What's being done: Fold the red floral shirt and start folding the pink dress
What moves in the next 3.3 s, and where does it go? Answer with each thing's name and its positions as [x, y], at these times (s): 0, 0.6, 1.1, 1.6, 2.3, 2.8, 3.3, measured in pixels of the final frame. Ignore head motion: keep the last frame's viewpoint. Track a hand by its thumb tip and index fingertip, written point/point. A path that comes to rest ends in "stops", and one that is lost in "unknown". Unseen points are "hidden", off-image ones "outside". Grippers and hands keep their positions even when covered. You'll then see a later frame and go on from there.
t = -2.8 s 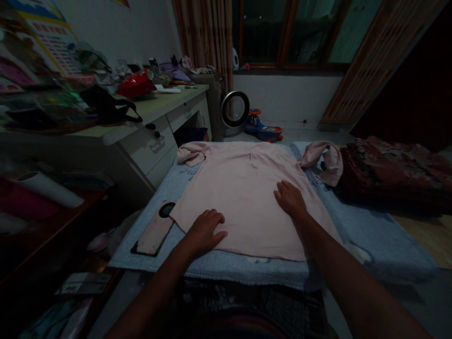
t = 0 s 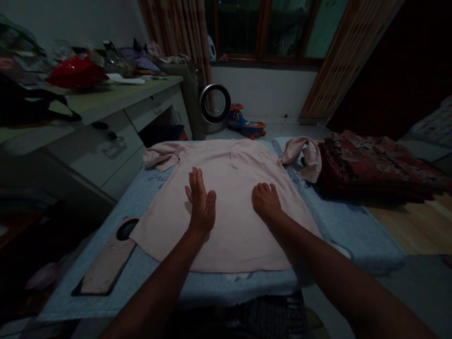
pale pink collared dress: [227, 198] [227, 198] [227, 198] [227, 198] [223, 192] [234, 193] [237, 192]

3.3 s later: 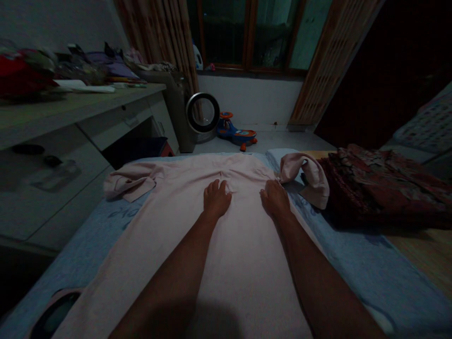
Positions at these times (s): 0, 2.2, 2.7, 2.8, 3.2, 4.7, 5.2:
pale pink collared dress: [229, 229] [221, 220] [221, 223] stops
right hand: [263, 190]/[265, 188] [250, 174]/[251, 169] [279, 166]/[282, 165] [279, 172]/[285, 171] [283, 165]/[287, 163] [276, 185]/[278, 186] [278, 183]/[280, 185]

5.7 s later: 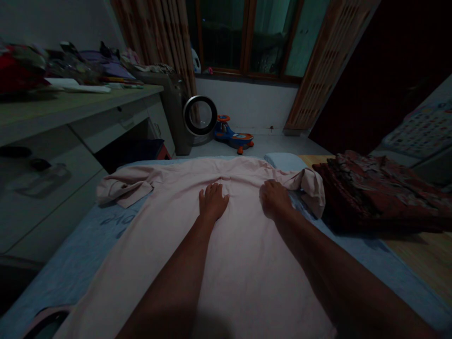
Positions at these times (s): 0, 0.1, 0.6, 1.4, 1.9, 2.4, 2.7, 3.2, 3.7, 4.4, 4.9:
pale pink collared dress: [225, 233] [225, 233] [223, 233] [224, 230] [223, 228] [225, 228] [225, 229] [224, 225] [227, 226] [225, 224] [226, 220]

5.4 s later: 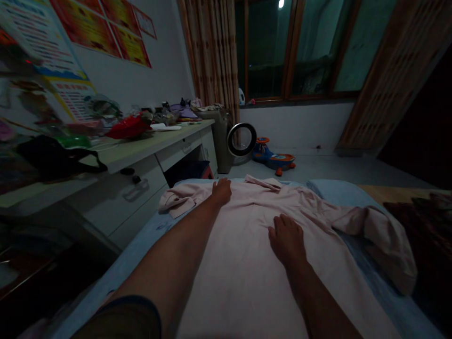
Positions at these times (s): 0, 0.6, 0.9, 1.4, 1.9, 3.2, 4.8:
left hand: [229, 192]/[233, 183] [229, 189]/[232, 186] [224, 190]/[224, 183] [237, 199]/[233, 195] [226, 176]/[228, 177] unknown

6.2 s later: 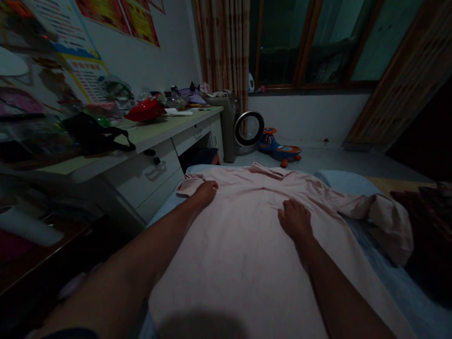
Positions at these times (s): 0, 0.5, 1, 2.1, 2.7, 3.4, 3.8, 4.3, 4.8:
pale pink collared dress: [260, 230] [258, 230] [261, 226] [268, 250] [269, 262] [268, 255] [268, 262] [268, 265] [268, 268]
left hand: [214, 189]/[217, 189] [220, 186]/[223, 183] [239, 193]/[234, 184] [239, 290]/[247, 282] outside outside outside outside outside
right hand: [281, 210]/[283, 207] [281, 210]/[283, 206] [286, 208]/[295, 205] [330, 289]/[324, 277] outside outside outside outside outside

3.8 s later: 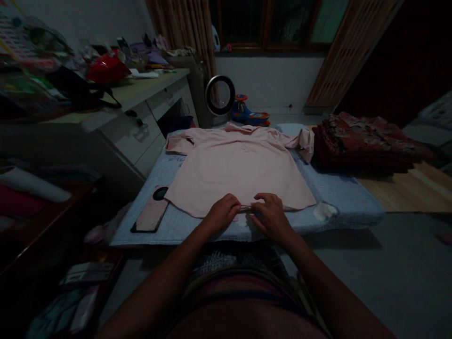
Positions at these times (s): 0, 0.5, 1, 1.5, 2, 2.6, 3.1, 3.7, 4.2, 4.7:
left hand: [239, 207]/[242, 210] [233, 217]/[234, 213] [226, 214]/[230, 209] [225, 212]/[229, 205] [227, 196]/[229, 198] [237, 221]/[245, 214] [238, 218]/[242, 216] [237, 218]/[243, 216] [239, 219]/[242, 218] [237, 220]/[246, 215]
right hand: [254, 215]/[251, 209] [247, 208]/[246, 208] [248, 199]/[248, 200] [248, 218]/[245, 218] [248, 210]/[244, 207] [245, 221]/[241, 220] [279, 211]/[272, 202] [292, 209]/[287, 203] [309, 201]/[306, 197] [315, 197]/[312, 193]

